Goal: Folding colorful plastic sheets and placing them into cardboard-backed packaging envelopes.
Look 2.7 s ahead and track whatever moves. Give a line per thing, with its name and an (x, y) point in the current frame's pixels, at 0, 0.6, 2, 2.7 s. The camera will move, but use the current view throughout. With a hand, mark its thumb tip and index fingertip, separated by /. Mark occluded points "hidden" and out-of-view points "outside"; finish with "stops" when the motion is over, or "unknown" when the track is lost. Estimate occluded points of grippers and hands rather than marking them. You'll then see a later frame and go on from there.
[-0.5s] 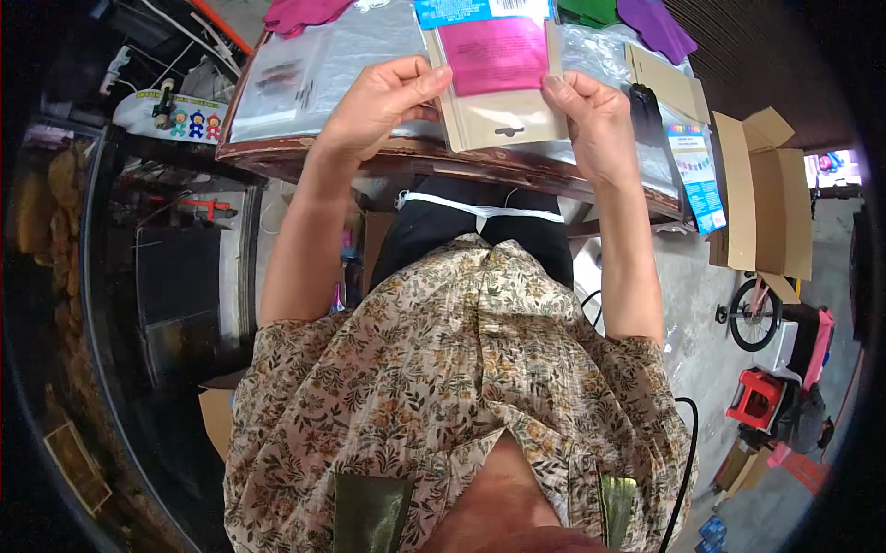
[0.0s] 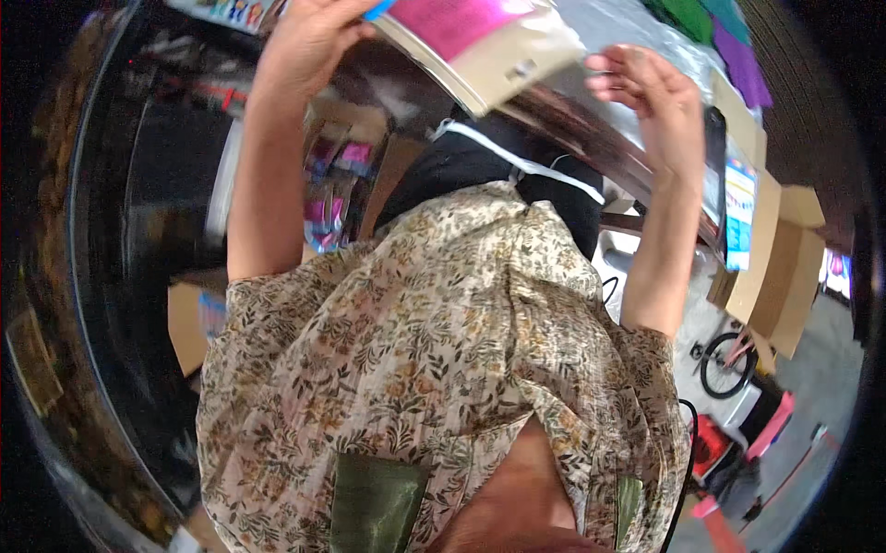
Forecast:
cardboard-backed package of pink plastic sheets: (460, 30) (338, 229) hidden hidden
left hand: outside (338, 242)/(341, 242) (401, 134)/(402, 126) outside
right hand: (629, 57)/(606, 52) (671, 108)/(659, 102) (595, 233)/(596, 227) (652, 165)/(647, 152)

